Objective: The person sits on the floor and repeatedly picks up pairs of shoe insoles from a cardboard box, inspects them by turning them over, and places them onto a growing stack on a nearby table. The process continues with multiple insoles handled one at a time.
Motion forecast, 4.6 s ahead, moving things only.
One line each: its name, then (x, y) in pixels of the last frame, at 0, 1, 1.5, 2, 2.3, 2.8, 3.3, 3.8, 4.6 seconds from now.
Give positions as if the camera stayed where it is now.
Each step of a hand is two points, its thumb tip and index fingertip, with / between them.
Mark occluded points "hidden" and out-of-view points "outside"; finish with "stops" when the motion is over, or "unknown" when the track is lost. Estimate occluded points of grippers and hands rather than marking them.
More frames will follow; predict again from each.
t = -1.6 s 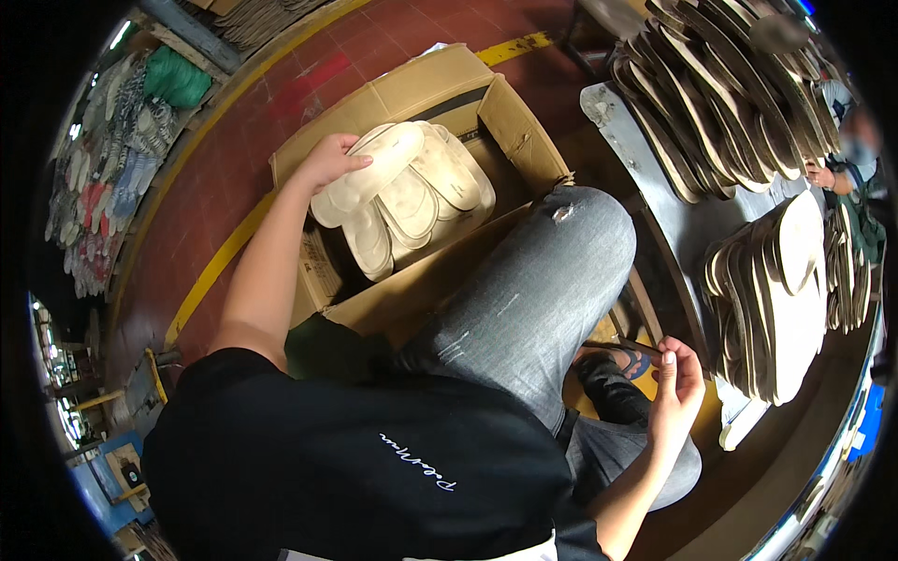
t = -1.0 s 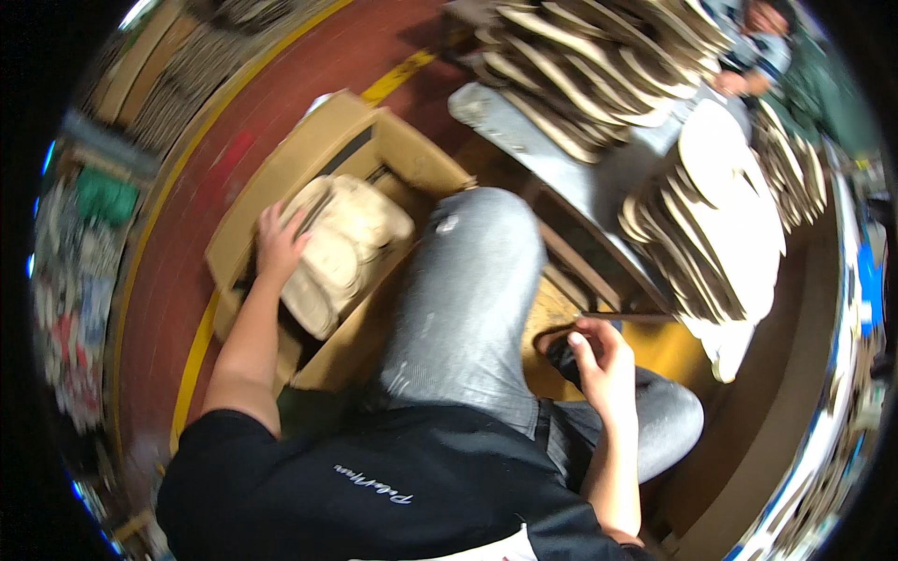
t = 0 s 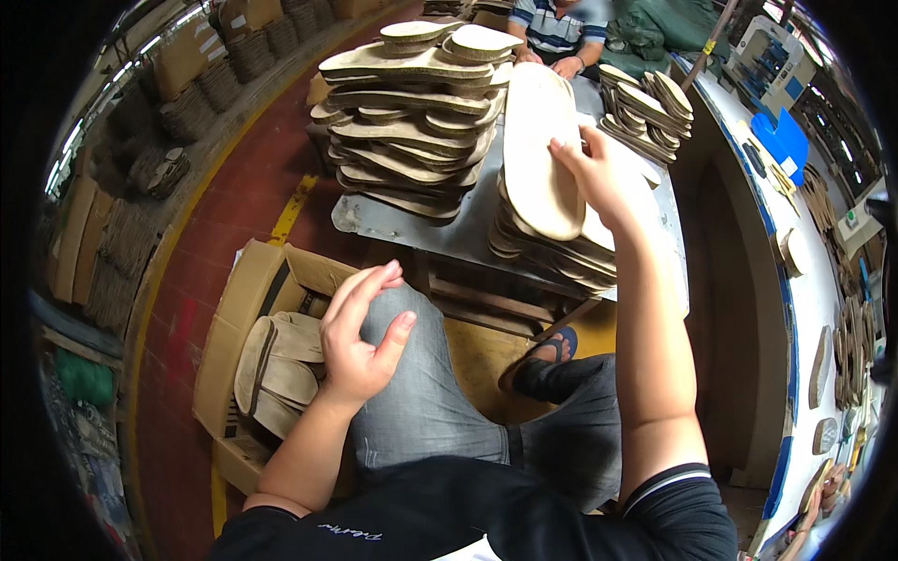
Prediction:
pair of beige insoles: (543, 151) (499, 375) (481, 316) (383, 325) (291, 363) (289, 362) (283, 357) (281, 369) (281, 369)
pair of beige insoles: hidden (573, 216) (573, 216) (573, 216) (573, 216) (573, 216) (568, 208) (459, 282) (496, 372)
left hand: (410, 314)/(391, 261) (473, 311)/(520, 337) (384, 281)/(482, 281) (383, 319)/(403, 302) (287, 353)/(282, 328) (292, 370)/(277, 350) (299, 370)/(272, 344) (465, 333)/(464, 264) (448, 285)/(519, 328)
right hand: (550, 147)/(569, 140) (554, 352)/(558, 327) (584, 315)/(585, 308) (437, 372)/(443, 357) (432, 392)/(417, 348) (528, 350)/(530, 327) (603, 251)/(597, 202) (498, 353)/(507, 298) (568, 392)/(509, 364)

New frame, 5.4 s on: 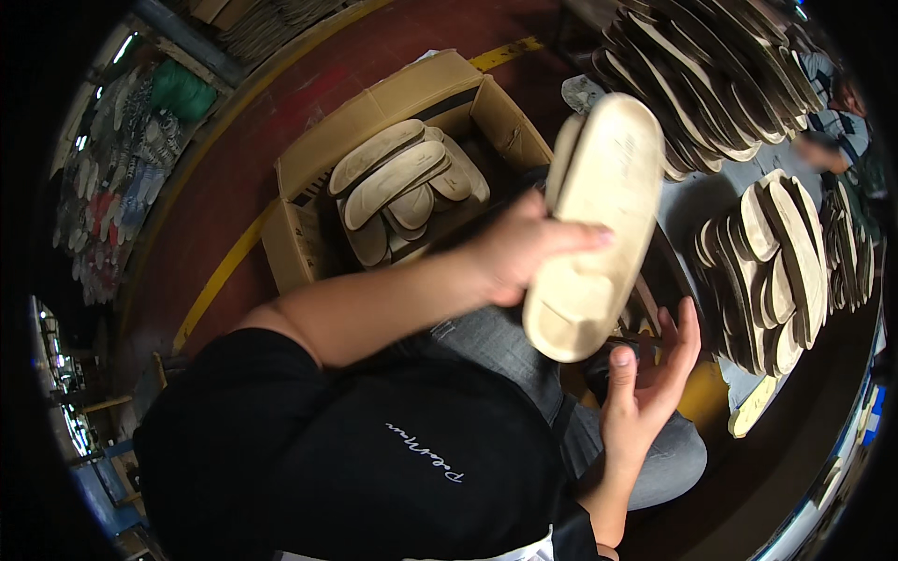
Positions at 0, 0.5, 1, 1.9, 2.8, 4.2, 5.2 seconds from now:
pair of beige insoles: (595, 224) (417, 225) (418, 223) (423, 212) stops
pair of beige insoles: (797, 259) (797, 259) (797, 259) (799, 254) (647, 367) (649, 281) (399, 301)
beige insoles: (826, 484) (826, 484) (826, 484) (826, 484) (826, 484) (821, 514) (482, 283)
left hand: (604, 233)/(604, 217) (417, 211)/(413, 196) (420, 199)/(405, 193) (641, 312)/(646, 295) (658, 223)/(678, 340) (625, 240)/(651, 259) (475, 191)/(503, 217)
right hand: (614, 345)/(686, 304) (635, 343)/(656, 315) (715, 351)/(736, 338) (780, 285)/(816, 303) (704, 395)/(719, 361) (836, 489)/(831, 495) (529, 297)/(558, 254)

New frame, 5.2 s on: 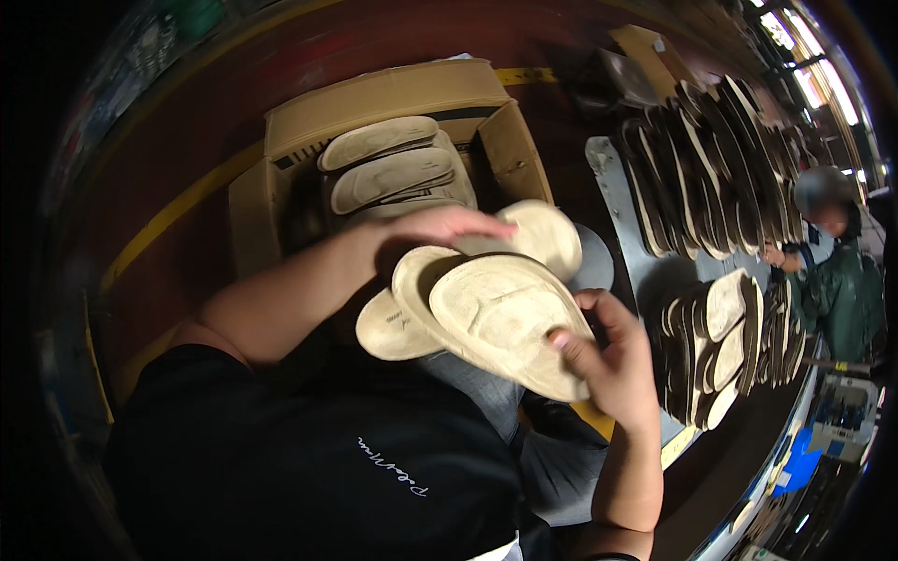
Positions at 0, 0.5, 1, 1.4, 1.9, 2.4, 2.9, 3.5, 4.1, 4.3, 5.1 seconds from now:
pair of beige insoles: (407, 316) (315, 221) (332, 197) (407, 188) (469, 187) (537, 341) (338, 181) (326, 187) (398, 213) (398, 213) (345, 197)
beige insoles: (502, 320) (423, 165) (408, 175) stops
pair of beige insoles: (754, 330) (754, 330) (754, 330) (754, 330) (754, 330) (754, 330) (754, 330) (754, 330) (748, 318) (744, 306) (489, 128)
left hand: (508, 227)/(519, 256) (299, 186)/(320, 188) (317, 185)/(332, 181) (380, 154)/(396, 157) (443, 149)/(455, 153) (517, 193)/(537, 273) (336, 171)/(342, 165) (331, 171)/(295, 168) (439, 177)/(429, 118) (513, 264)/(553, 219) (350, 153)/(317, 137)
right hand: (546, 342)/(570, 307) (431, 148)/(440, 164) (427, 171)/(461, 169) (760, 454)/(770, 467) (755, 483)/(770, 474) (584, 361)/(549, 297) (603, 308)/(607, 276) (594, 364)/(600, 351) (734, 342)/(768, 342) (730, 336)/(754, 334) (489, 164)/(533, 140)

